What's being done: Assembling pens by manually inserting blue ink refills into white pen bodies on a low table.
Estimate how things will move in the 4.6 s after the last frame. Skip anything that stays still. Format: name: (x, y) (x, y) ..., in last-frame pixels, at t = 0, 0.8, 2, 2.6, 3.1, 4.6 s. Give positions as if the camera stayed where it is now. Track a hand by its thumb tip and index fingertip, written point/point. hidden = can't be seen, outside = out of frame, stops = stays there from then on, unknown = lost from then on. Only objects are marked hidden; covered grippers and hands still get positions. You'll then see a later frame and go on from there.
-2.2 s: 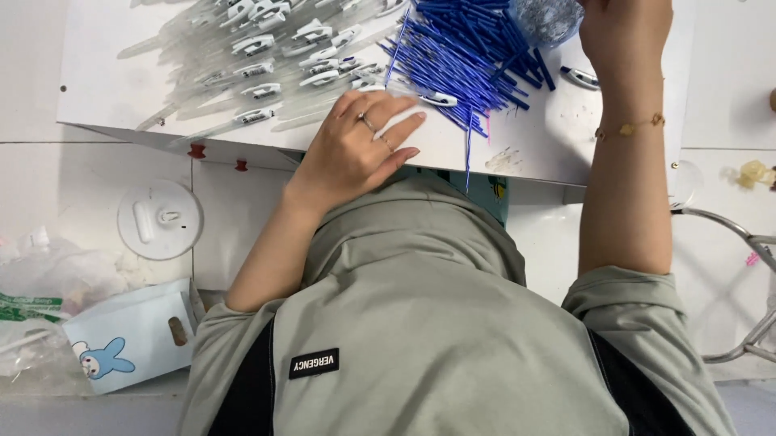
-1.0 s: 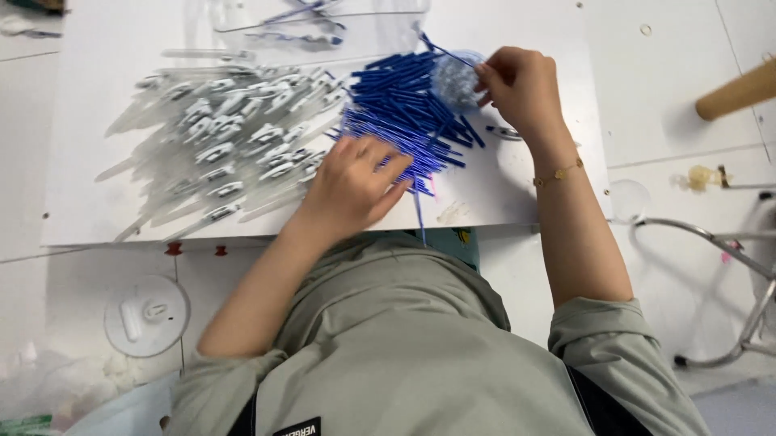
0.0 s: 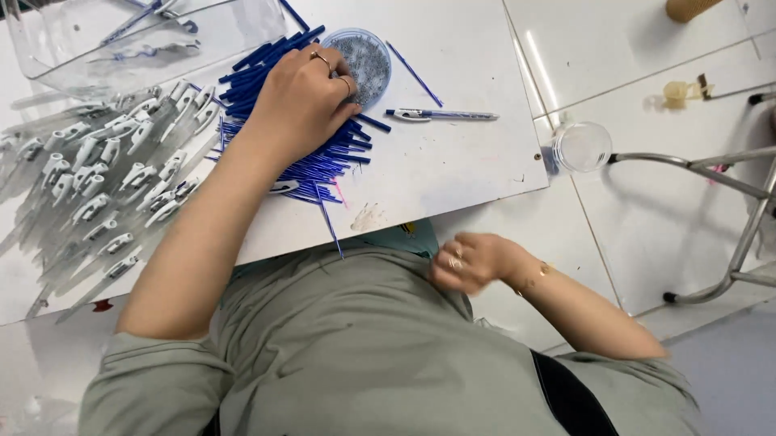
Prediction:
thin blue ink refill: hidden hidden (246, 322) (374, 266) (373, 271) (233, 249)
small metal spring: hidden hidden (216, 327) (288, 308) (296, 311) hidden
left hand: (353, 106)/(346, 90) (337, 65)/(340, 60) (205, 334)/(205, 320) (266, 312)/(267, 299) (287, 320)/(286, 311) (228, 269)/(228, 262)
right hand: (442, 259)/(449, 257) (456, 240)/(426, 236) (293, 301)/(248, 320) (378, 258)/(384, 253) (374, 262)/(382, 262) (351, 135)/(350, 136)

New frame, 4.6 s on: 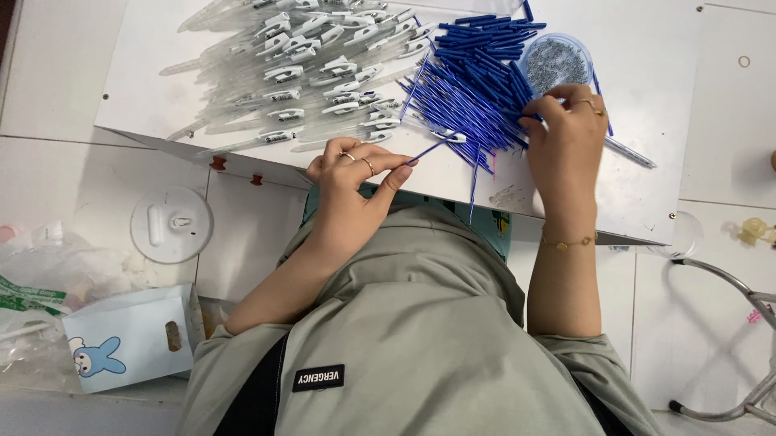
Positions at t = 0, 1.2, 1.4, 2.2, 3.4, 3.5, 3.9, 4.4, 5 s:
thin blue ink refill: (422, 154) (468, 173) (466, 175) (501, 153) (497, 148) (500, 147) (509, 145) stops
dark blue plastic tube: (533, 119) (539, 149) (536, 152) (540, 134) (549, 131) (550, 129) (561, 132) stops
clear pen body with white clip: (358, 139) (358, 139) (358, 139) (358, 139) (382, 155) (382, 154) (392, 153) (403, 162) (405, 162)
left hand: (408, 168)/(409, 164) (430, 183)/(427, 182) (427, 181)/(426, 181) (316, 131)/(311, 110) (382, 155)/(371, 142) (384, 148)/(370, 146) (405, 150)/(390, 151) (411, 155)/(399, 158) (414, 156)/(401, 160)
right hand: (528, 116)/(532, 116) (525, 164)/(521, 150) (523, 165)/(520, 153) (526, 147)/(524, 134) (537, 140)/(532, 130) (539, 139)/(534, 129) (548, 142)/(544, 130) (546, 145)/(542, 132) (552, 145)/(549, 132)

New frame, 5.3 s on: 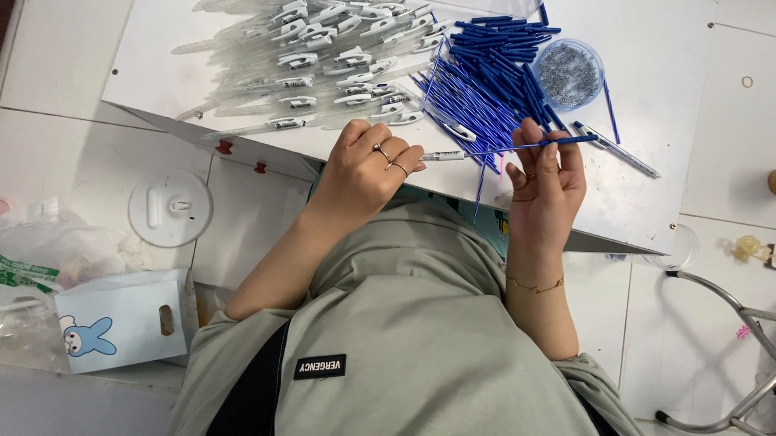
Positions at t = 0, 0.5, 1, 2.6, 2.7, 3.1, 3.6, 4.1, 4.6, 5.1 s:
thin blue ink refill: (509, 149) (483, 160) hidden hidden hidden hidden hidden hidden hidden hidden
dark blue plastic tube: (569, 140) (523, 156) (501, 177) hidden hidden hidden hidden hidden hidden hidden
clear pen body with white clip: (420, 156) (430, 164) (439, 173) hidden hidden hidden hidden hidden hidden hidden
thin blue ink refill: (479, 189) (479, 189) (479, 189) (479, 189) (479, 189) (479, 189) (479, 189) (486, 166) hidden hidden
left hand: (430, 153)/(415, 155) (439, 158)/(425, 160) (445, 164)/(436, 165) unknown
right hand: (554, 149)/(550, 138) (504, 161)/(502, 156) (534, 168)/(471, 157) (597, 136)/(573, 126) (597, 134)/(572, 123) (575, 142)/(557, 139) (553, 148)/(535, 157) (490, 174)/(486, 165) (568, 116)/(541, 106) (580, 73)/(576, 59)

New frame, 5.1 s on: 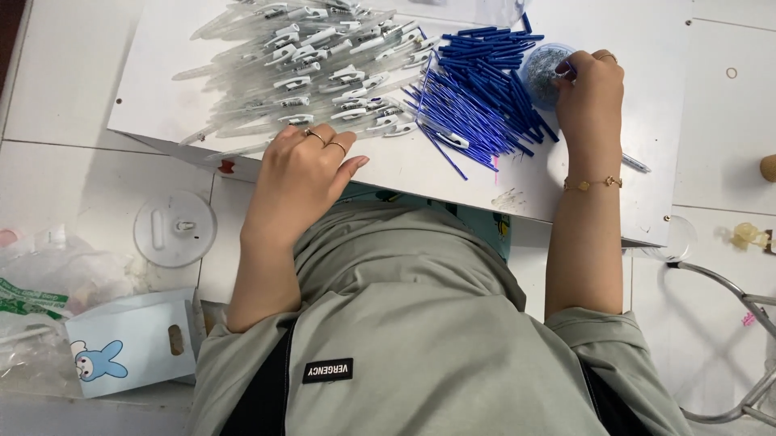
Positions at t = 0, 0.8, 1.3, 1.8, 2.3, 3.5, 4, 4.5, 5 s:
thin blue ink refill: hidden hidden hidden (553, 224) (548, 223) (436, 169) (416, 149) (436, 143) (441, 174)
dark blue plastic tube: (546, 126) (546, 126) (546, 126) (546, 126) (546, 126) (546, 126) (540, 128) (539, 136) (513, 160)
small metal spring: hidden hidden (448, 212) (470, 213) (467, 212) hidden hidden hidden hidden
left hand: (362, 159)/(346, 145) (370, 166)/(353, 153) (443, 206)/(454, 224) (457, 220)/(461, 215) (456, 217)/(459, 211) (428, 192)/(431, 184) (413, 177)/(414, 173) (417, 177)/(422, 174) (421, 176)/(428, 176)
right hand: (565, 82)/(560, 69) (572, 76)/(562, 79) (473, 202)/(454, 220) (668, 230)/(570, 249) (627, 209)/(578, 251) (557, 124)/(566, 120) (556, 136)/(556, 133) (551, 138)/(541, 137) (514, 165)/(506, 155)

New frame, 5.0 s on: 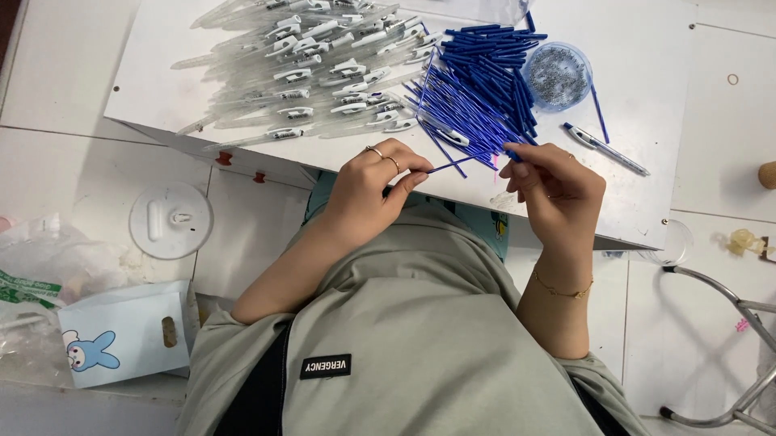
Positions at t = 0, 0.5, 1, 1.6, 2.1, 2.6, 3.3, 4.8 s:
thin blue ink refill: (443, 167) (447, 165) (458, 170) (438, 163) (474, 146) (444, 161) (435, 181) hidden
dark blue plastic tube: (514, 155) (515, 161) (505, 164) (467, 166) (498, 152) (477, 169) (464, 180) hidden
clear pen body with white clip: (264, 138) (264, 138) (264, 138) (264, 138) (261, 134) (324, 146) (388, 174) hidden
left hand: (422, 168)/(430, 169) (418, 163)/(420, 168) (420, 166)/(422, 172) (424, 160)/(436, 139) (274, 142)/(265, 128) (328, 129)/(331, 150) (405, 174)/(401, 175) unknown
right hand: (515, 160)/(507, 150) (520, 164)/(522, 154) (510, 164)/(509, 161) (482, 170)/(477, 163) (522, 152)/(511, 150) (505, 172)/(493, 167) (482, 181)/(476, 180) (570, 132)/(567, 119)

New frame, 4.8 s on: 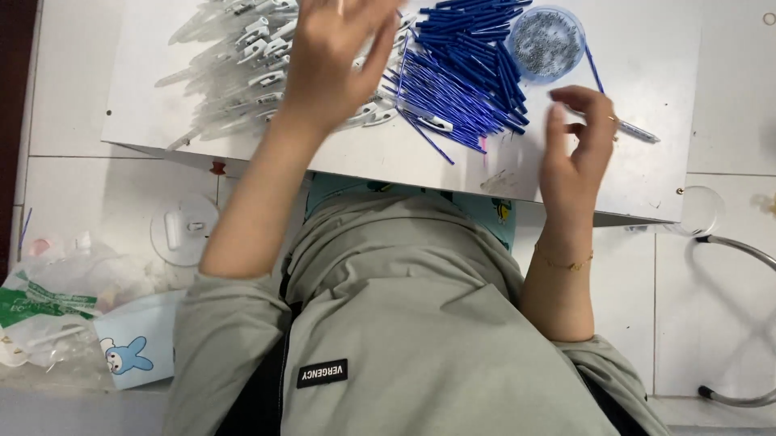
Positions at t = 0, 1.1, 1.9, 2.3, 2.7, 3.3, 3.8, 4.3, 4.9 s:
thin blue ink refill: hidden hidden (577, 31) (539, 25) (544, 12) (542, 1) (398, 181) (486, 178) (489, 191)
small metal spring: hidden hidden hidden hidden hidden hidden (417, 187) (406, 170) (402, 196)
right hand: (554, 109)/(551, 95) (489, 103)/(489, 97) (554, 32)/(557, 29) (553, 42)/(550, 32) (572, 25)/(557, 19) (579, 20)/(564, 13) (425, 173)/(418, 181) (503, 172)/(501, 173) (529, 166)/(501, 184)

